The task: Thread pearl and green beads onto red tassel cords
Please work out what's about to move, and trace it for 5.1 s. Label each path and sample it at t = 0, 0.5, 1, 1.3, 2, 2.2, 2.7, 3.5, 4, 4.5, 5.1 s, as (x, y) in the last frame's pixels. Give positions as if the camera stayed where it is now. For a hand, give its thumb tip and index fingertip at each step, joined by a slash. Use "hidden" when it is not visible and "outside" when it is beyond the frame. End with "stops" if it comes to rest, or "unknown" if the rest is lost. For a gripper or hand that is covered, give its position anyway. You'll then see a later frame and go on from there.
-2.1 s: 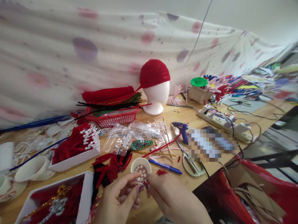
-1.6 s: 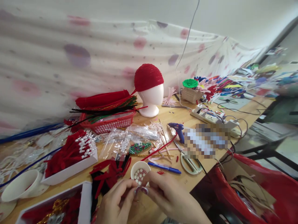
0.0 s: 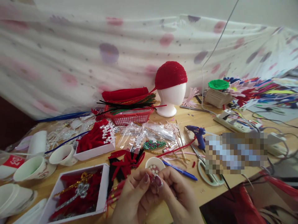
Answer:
red tassel with cord: hidden hidden hidden hidden hidden hidden hidden (149, 198) hidden hidden (101, 209)
left hand: (152, 174)/(153, 178) (150, 177)/(152, 180) (155, 182)/(150, 181) (156, 181)/(151, 179) (150, 176)/(149, 179) (150, 177)/(150, 180) (149, 179)/(151, 180) (122, 190)/(126, 193) (113, 181)/(116, 185) (74, 169)/(88, 179) (90, 156)/(97, 166)
right hand: (158, 178)/(153, 190) (157, 178)/(155, 192) (155, 177)/(154, 189) (157, 179)/(154, 189) (158, 183)/(151, 185) (157, 183)/(152, 188) (155, 182)/(150, 188) (137, 193)/(132, 193) unknown

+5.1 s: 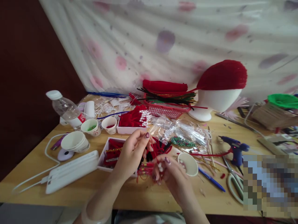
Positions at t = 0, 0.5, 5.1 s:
red tassel with cord: (157, 175) (183, 205) hidden
white pearl bead: (160, 166) (186, 174) hidden
left hand: (150, 132)/(151, 143) (175, 137)/(171, 144) (93, 137)/(97, 132)
right hand: (163, 159)/(154, 167) (190, 173)/(179, 176) unknown

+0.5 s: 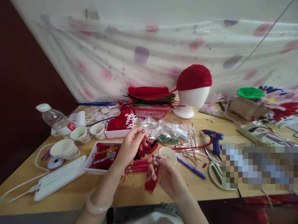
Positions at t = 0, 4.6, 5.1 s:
left hand: (147, 130)/(146, 137) (80, 141)/(85, 136) unknown

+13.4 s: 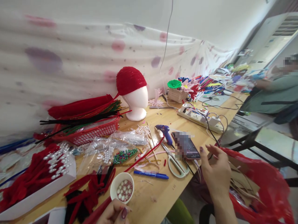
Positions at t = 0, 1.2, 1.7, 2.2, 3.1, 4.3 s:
red tassel with cord: hidden hidden hidden (163, 192) (171, 200) hidden
right hand: (201, 148)/(206, 146) outside outside (156, 169)/(153, 174) (144, 164)/(139, 167) (126, 188)/(119, 198)

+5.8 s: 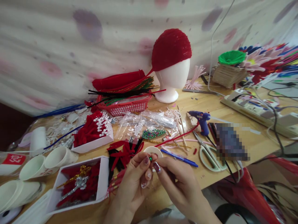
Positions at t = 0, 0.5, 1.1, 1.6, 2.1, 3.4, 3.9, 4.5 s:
shiny green bead: (151, 159) (151, 159) (152, 162) (152, 163) (152, 166) (155, 168) hidden hidden
left hand: (150, 159)/(147, 155) (151, 159)/(149, 156) (151, 160)/(149, 153) (154, 161)/(150, 153) (154, 166)/(151, 157) (153, 165)/(146, 151) (151, 164)/(153, 170) (172, 131)/(165, 135)
right hand: (156, 167)/(150, 174) (158, 167)/(152, 177) (158, 170)/(154, 183) (158, 171)/(156, 184) (158, 172)/(156, 187) (159, 171)/(153, 179) (158, 169)/(149, 166) (177, 156)/(173, 157)

